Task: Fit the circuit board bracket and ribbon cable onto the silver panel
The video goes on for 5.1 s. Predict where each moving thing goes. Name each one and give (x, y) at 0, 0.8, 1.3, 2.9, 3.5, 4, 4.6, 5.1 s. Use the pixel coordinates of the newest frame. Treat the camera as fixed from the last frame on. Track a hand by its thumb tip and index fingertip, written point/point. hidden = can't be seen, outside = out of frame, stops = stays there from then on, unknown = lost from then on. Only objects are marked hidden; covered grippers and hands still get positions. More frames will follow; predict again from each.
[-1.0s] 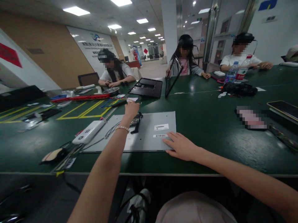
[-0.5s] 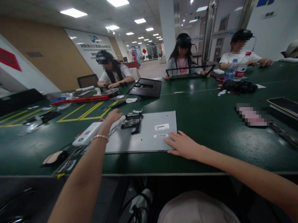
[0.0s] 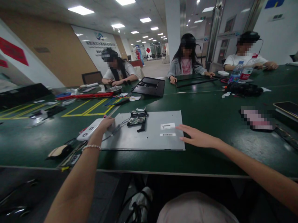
silver metal panel: (143, 129) (155, 131) (166, 132) (191, 134) (197, 134) (201, 132) stops
black circuit board bracket: (137, 120) (137, 120) (137, 120) (137, 120) (137, 120) (137, 120) (137, 120) (189, 121)
left hand: (115, 120)/(115, 121) (120, 120)/(119, 120) (123, 119)/(124, 119) (137, 115)/(144, 116) (139, 114)/(147, 114) (144, 114)/(148, 113) (181, 127)/(180, 107) (182, 130)/(180, 109)
right hand: (181, 140)/(175, 128) (204, 109)/(201, 109) (212, 105)/(209, 106) (226, 104)/(230, 101) (224, 106)/(231, 103) (221, 110)/(226, 104) (218, 112)/(224, 106) (212, 113)/(217, 106)

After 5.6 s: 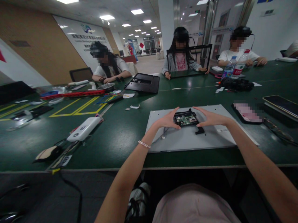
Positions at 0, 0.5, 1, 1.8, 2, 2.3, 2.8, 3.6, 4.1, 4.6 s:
silver metal panel: (195, 127) (195, 127) (195, 127) (195, 127) (193, 127) (190, 127) (188, 127) stops
left hand: (181, 130)/(179, 106) (182, 131)/(181, 108) (182, 132)/(181, 109) (174, 125)/(170, 108) (174, 119)/(168, 110) (173, 118)/(168, 110) (177, 128)/(175, 107) (176, 129)/(176, 106) (132, 111)/(131, 109) (130, 111)/(128, 108)
right hand: (198, 127)/(193, 106) (197, 128)/(191, 108) (198, 128)/(192, 108) (202, 117)/(201, 112) (201, 118)/(200, 112) (198, 117)/(197, 112) (192, 121)/(189, 106) (191, 127)/(187, 108) (192, 118)/(190, 106) (192, 119)/(190, 106)

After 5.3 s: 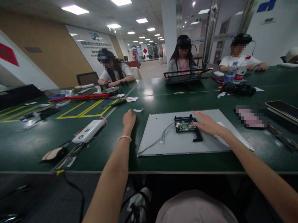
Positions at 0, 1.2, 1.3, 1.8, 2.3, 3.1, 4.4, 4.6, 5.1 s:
left hand: (134, 115)/(133, 111) (129, 115)/(131, 113) (131, 114)/(131, 113) (133, 116)/(133, 114) (133, 115)/(135, 115) (140, 113)/(140, 114) (179, 117)/(179, 118) (179, 116)/(179, 118) (177, 113)/(178, 112)
right hand: (194, 123)/(192, 111) (194, 123)/(192, 114) (195, 123)/(192, 113) (194, 124)/(191, 113) (194, 124)/(191, 114) (195, 122)/(192, 111) (188, 129)/(187, 117) stops

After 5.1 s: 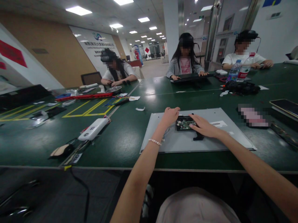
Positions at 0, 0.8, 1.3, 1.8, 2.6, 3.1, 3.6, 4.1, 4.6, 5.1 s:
white ribbon cable: (140, 109) (140, 109) (140, 109) (140, 110) (142, 101) hidden hidden hidden (201, 126) (199, 128)
left hand: (178, 111)/(180, 110) (151, 113)/(148, 111) (152, 111)/(147, 110) (151, 110)/(146, 109) (153, 109)/(150, 101) (190, 108)/(196, 102) (195, 118)/(201, 111) (194, 120)/(196, 121) (194, 130)/(199, 129) (194, 132)/(199, 131)
right hand: (190, 126)/(188, 115) (191, 125)/(188, 114) (192, 125)/(189, 114) (195, 123)/(193, 112) (197, 119)/(195, 109) (201, 113)/(201, 100) (201, 116)/(198, 111) (205, 120)/(203, 121) (205, 125)/(204, 127) (205, 127)/(203, 130)

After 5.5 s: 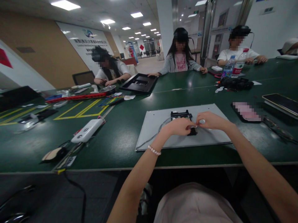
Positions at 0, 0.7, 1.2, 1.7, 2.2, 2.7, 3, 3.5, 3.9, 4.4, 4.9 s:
silver metal panel: (185, 126) (185, 126) (185, 126) (185, 126) (185, 126) (185, 126) (185, 126) (183, 126) (173, 126) (163, 127) (153, 128)
left hand: (189, 130)/(196, 128) (188, 127)/(195, 128) (189, 128)/(194, 128) (189, 128)/(193, 126) (186, 123)/(193, 116) (157, 115)/(156, 111) (157, 117)/(156, 114) (161, 118)/(156, 114) (153, 119)/(147, 113) (150, 112)/(145, 109) (172, 109)/(167, 103)
right hand: (200, 124)/(197, 127) (200, 125)/(196, 128) (198, 126)/(196, 127) (197, 127)/(196, 127) (200, 121)/(198, 120) (214, 113)/(215, 110) (213, 113)/(215, 109) (209, 114)/(209, 110) (200, 119)/(198, 115) (195, 139)/(188, 123) (186, 142)/(179, 123)

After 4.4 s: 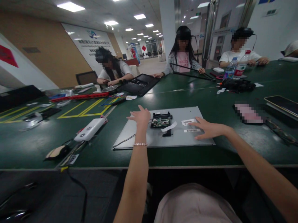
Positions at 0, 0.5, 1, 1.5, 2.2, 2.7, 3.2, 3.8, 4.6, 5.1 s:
silver metal panel: (164, 126) (155, 127) (148, 127) (148, 128) (138, 129) stops
black circuit board bracket: (161, 121) (161, 121) (161, 121) (161, 121) (161, 121) (161, 121) (161, 121) (134, 120) (131, 118) (131, 117)
white ribbon cable: (169, 127) (169, 127) (169, 127) (169, 127) (169, 127) (169, 127) (156, 126) (141, 124) hidden hidden
left hand: (151, 112)/(147, 109) (174, 109)/(168, 104) (180, 118)/(175, 113) (181, 120)/(175, 115) (174, 119)/(168, 115) (171, 119)/(166, 116) (152, 131)/(148, 132) (140, 130)/(136, 131) (139, 123)/(135, 122) (137, 123)/(136, 122)
right hand: (197, 140)/(190, 123) (187, 142)/(181, 124) (181, 144)/(174, 128) (184, 148)/(175, 134) (171, 148)/(165, 136) (166, 148)/(162, 136) stops

